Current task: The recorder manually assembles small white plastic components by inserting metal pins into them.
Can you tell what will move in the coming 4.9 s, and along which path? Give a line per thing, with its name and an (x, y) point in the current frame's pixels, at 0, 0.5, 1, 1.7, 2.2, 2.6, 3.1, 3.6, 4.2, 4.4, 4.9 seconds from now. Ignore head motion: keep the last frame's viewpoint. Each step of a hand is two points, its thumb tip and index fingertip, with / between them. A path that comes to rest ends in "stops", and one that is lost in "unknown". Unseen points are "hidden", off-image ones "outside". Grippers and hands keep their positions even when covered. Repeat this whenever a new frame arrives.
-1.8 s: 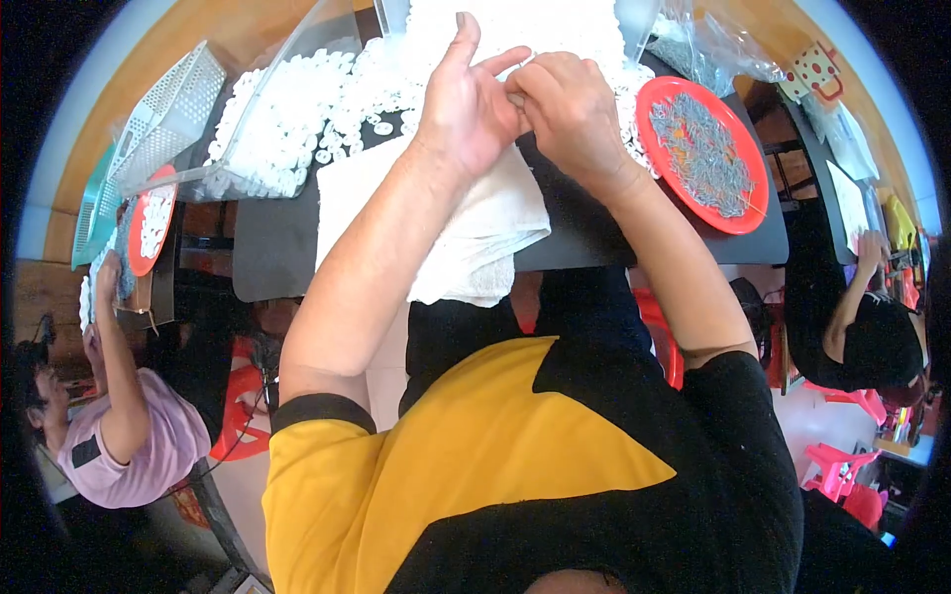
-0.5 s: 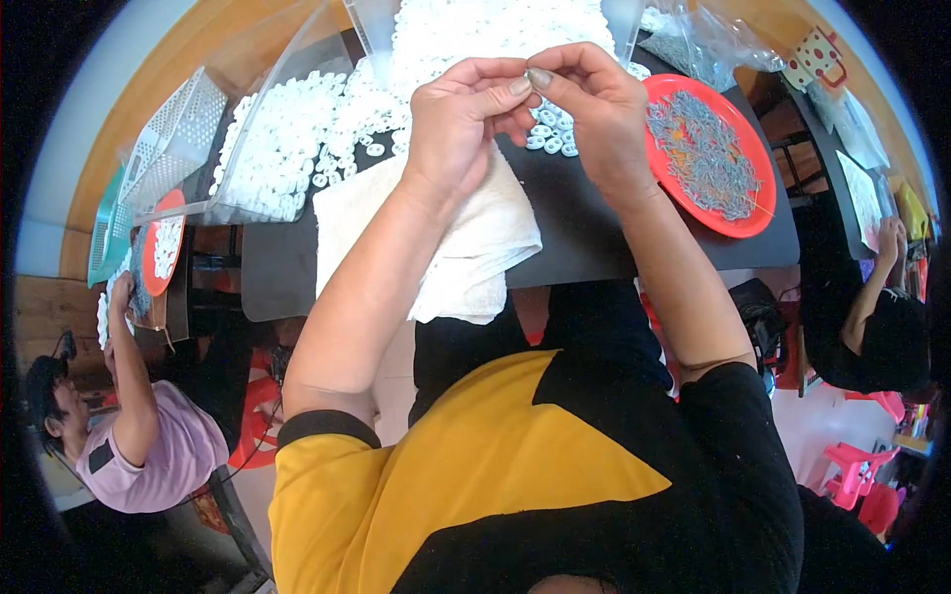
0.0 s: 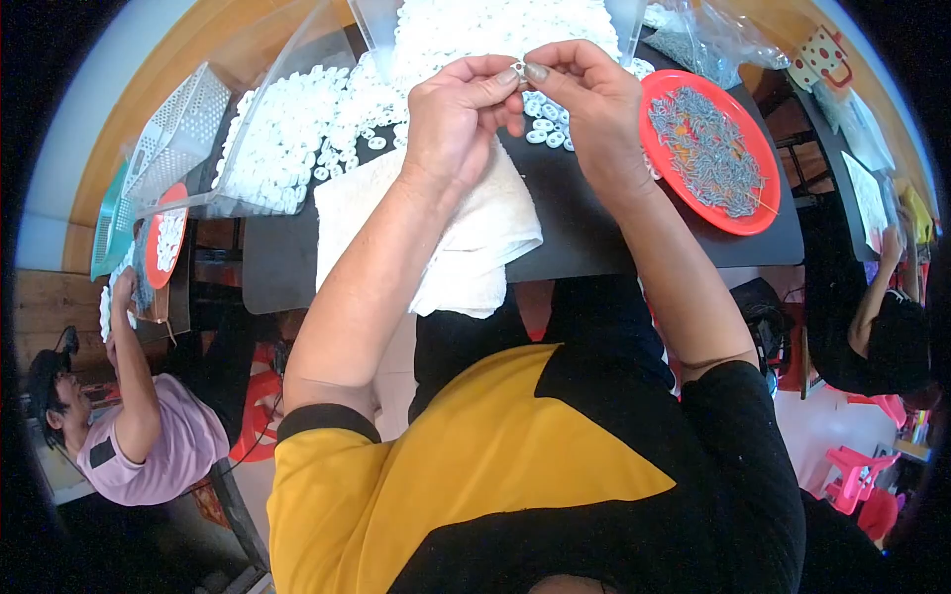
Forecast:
thin metal pin: (523, 83) (517, 86) (519, 76) (515, 78) (522, 79) (519, 78) (514, 77) (510, 76) (510, 68) (514, 71) (520, 72)
left hand: (506, 72)/(515, 68) (509, 71)/(516, 66) (508, 70)/(514, 63) (506, 75)/(509, 72) (508, 78)/(512, 79) (512, 80)/(517, 85) (505, 83)/(512, 87) (493, 71)/(505, 74) (495, 68)/(508, 75) (498, 70)/(510, 77) (503, 70)/(516, 81)
right hand: (532, 72)/(531, 62) (531, 69)/(523, 62) (534, 66)/(525, 64) (526, 66)/(515, 68) (530, 67)/(521, 68) (531, 72)/(526, 79) (519, 80)/(517, 86) (529, 84)/(522, 72) (539, 73)/(536, 62) (533, 73)/(530, 63) (530, 75)/(526, 61)

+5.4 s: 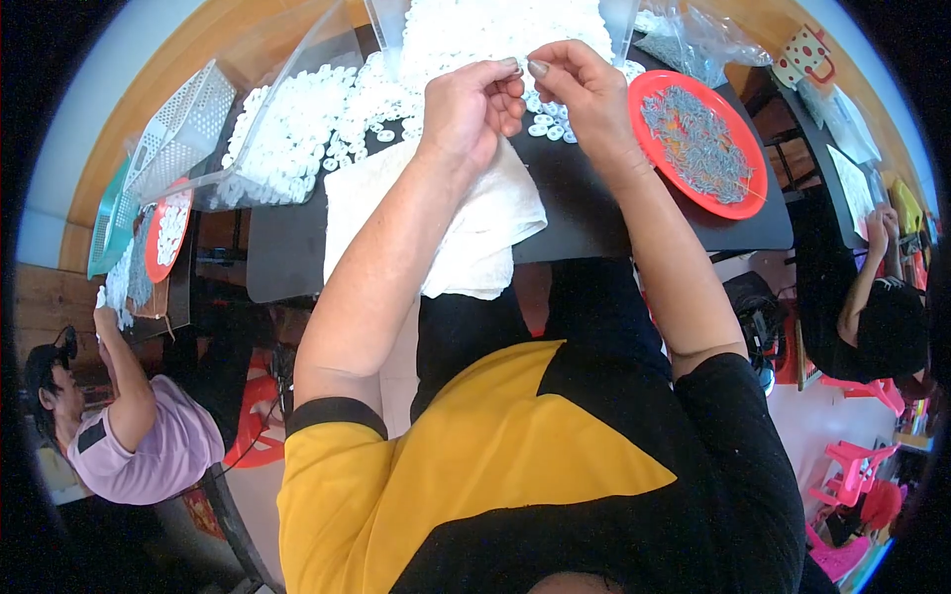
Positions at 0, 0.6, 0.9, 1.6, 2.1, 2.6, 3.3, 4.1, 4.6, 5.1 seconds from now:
white oval plastic piece: hidden hidden hidden hidden (558, 130) (556, 138) (504, 149) (498, 162) (513, 117) (527, 73)
left hand: (509, 66)/(517, 78) (510, 76)/(513, 81) (506, 78)/(508, 81) (511, 86)/(517, 89) (491, 69)/(496, 72) (500, 73)/(504, 75) (462, 53)/(467, 58) (464, 56)/(470, 60) (464, 57)/(468, 60) (483, 60)/(484, 64)
right hand: (536, 71)/(532, 64) (533, 77)/(533, 79) (530, 84)/(532, 84) (523, 84)/(524, 87) (568, 118)/(561, 113) (562, 134)/(564, 123) (511, 138)/(508, 132) (502, 154)/(489, 147) (492, 157)/(478, 150) (528, 76)/(520, 72)

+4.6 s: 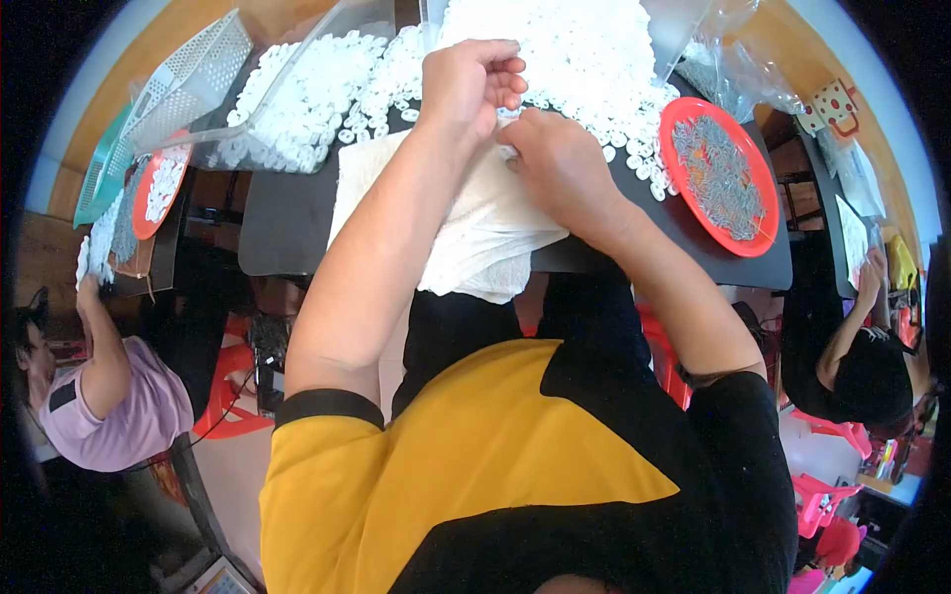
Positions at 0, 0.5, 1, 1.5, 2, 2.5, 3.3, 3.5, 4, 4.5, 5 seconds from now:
white oval plastic piece: (551, 119) (575, 78) (571, 81) (567, 84) (564, 87) (585, 72) stops
left hand: (512, 48)/(514, 52) (531, 56)/(531, 59) (529, 63)/(531, 65) (491, 43)/(496, 47) (521, 57)/(524, 58) (558, 68)/(554, 70) (564, 75)/(562, 75) (568, 75)/(564, 76) (564, 76)/(561, 75) (565, 75)/(565, 76) (582, 78)/(579, 69)
right hand: (522, 156)/(509, 146) (575, 82)/(567, 75) (565, 93)/(558, 87) (510, 165)/(512, 152) (567, 97)/(557, 91) (598, 73)/(585, 65) (602, 71)/(589, 65) stops

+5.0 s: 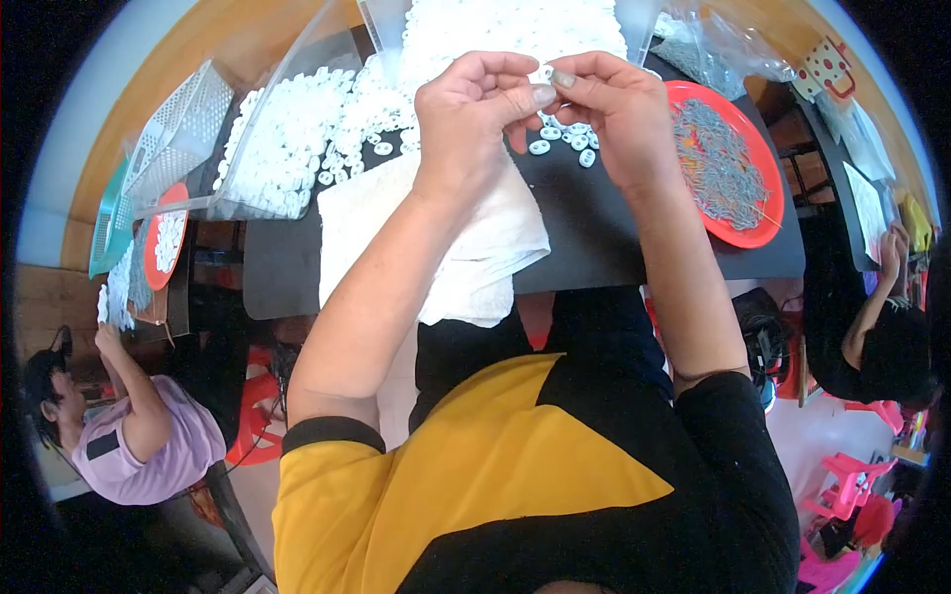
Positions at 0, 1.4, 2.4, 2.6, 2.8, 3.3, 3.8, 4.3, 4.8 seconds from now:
white oval plastic piece: (544, 76) (542, 84) (545, 92) (548, 91) (544, 93) (539, 99) (544, 86) (222, 39) hidden
left hand: (537, 85)/(534, 74) (530, 89)/(528, 83) (543, 95)/(543, 74) (553, 98)/(551, 76) (556, 107)/(548, 80) (556, 108)/(542, 96) (552, 100)/(541, 75) (231, 47)/(216, 43) (496, 93)/(495, 83)
right hand: (566, 75)/(551, 66) (560, 80)/(549, 95) (561, 82)/(553, 106) (563, 82)/(557, 107) (564, 81)/(558, 113) (564, 90)/(553, 119) (565, 75)/(554, 99) (485, 197)/(480, 183) (532, 178)/(535, 166)

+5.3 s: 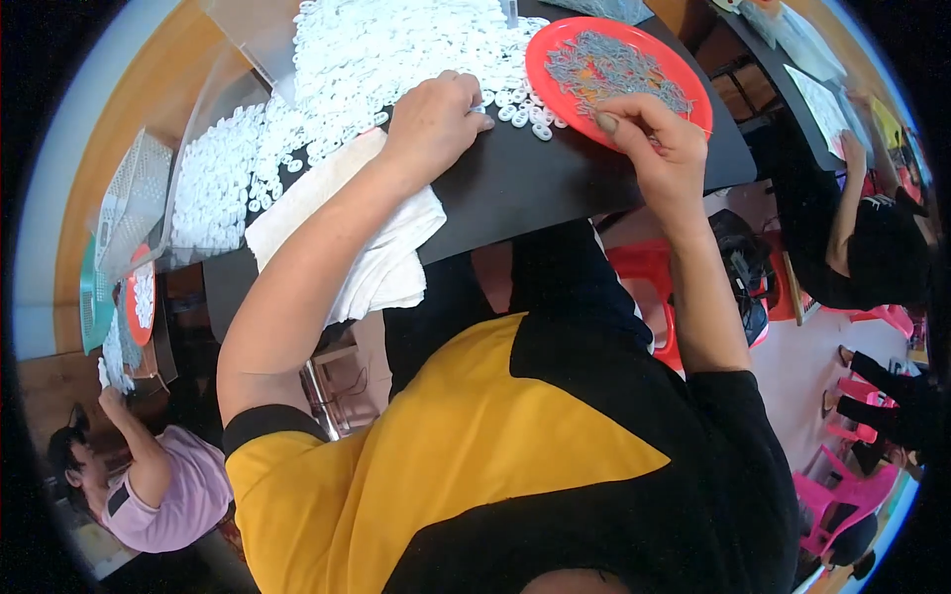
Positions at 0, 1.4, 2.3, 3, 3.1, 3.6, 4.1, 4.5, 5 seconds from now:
thin metal pin: hidden hidden (386, 64) (423, 40) (421, 44) (422, 56) (417, 68) (409, 67) (407, 66)
left hand: (484, 120)/(474, 105) (465, 106)/(462, 98) (380, 66)/(387, 71) (402, 102)/(400, 100) (401, 106)/(400, 104) (406, 89)/(406, 93) (415, 81)/(417, 80) (404, 76)/(406, 74) (406, 75)/(404, 71)
right hand: (604, 121)/(603, 112) (578, 71)/(562, 54) (391, 63)/(390, 59) (433, 37)/(431, 42) (428, 43)/(426, 45) (427, 58)/(427, 59) (422, 63)/(421, 58) (415, 63)/(413, 56) (416, 57)/(411, 51)

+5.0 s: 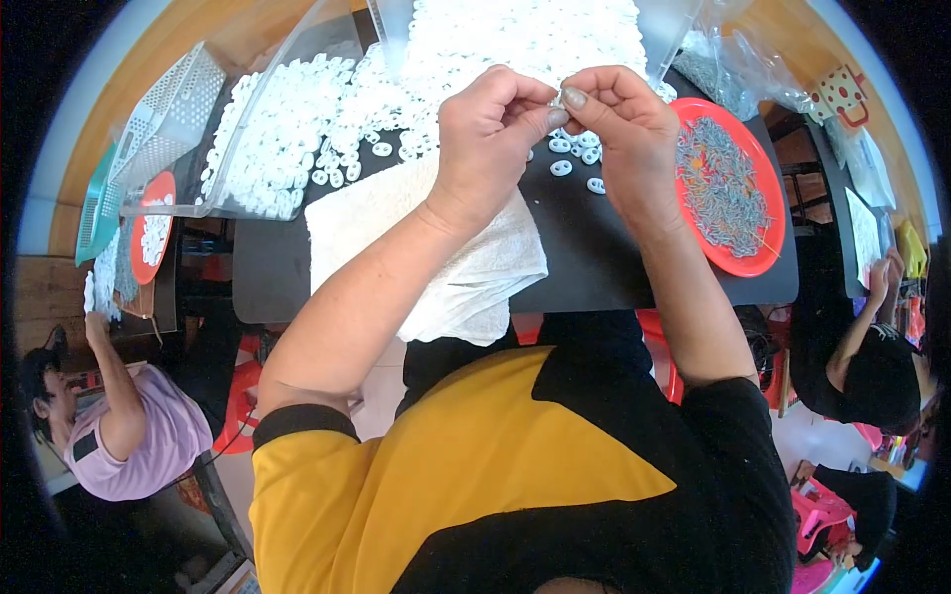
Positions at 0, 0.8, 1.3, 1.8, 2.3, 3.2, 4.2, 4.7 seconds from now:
left hand: (556, 108)/(555, 102) (535, 94)/(541, 93) (537, 101)/(538, 102) (522, 92)/(522, 91) (532, 103)/(536, 106) (486, 63)/(486, 67) (473, 52)/(475, 59) (462, 51)/(465, 57)
right hand: (574, 94)/(568, 82) (564, 97)/(561, 97) (556, 106)/(558, 107) (562, 95)/(558, 95) (557, 102)/(560, 107) (532, 148)/(536, 143) (503, 175)/(520, 170) (467, 196)/(461, 179)

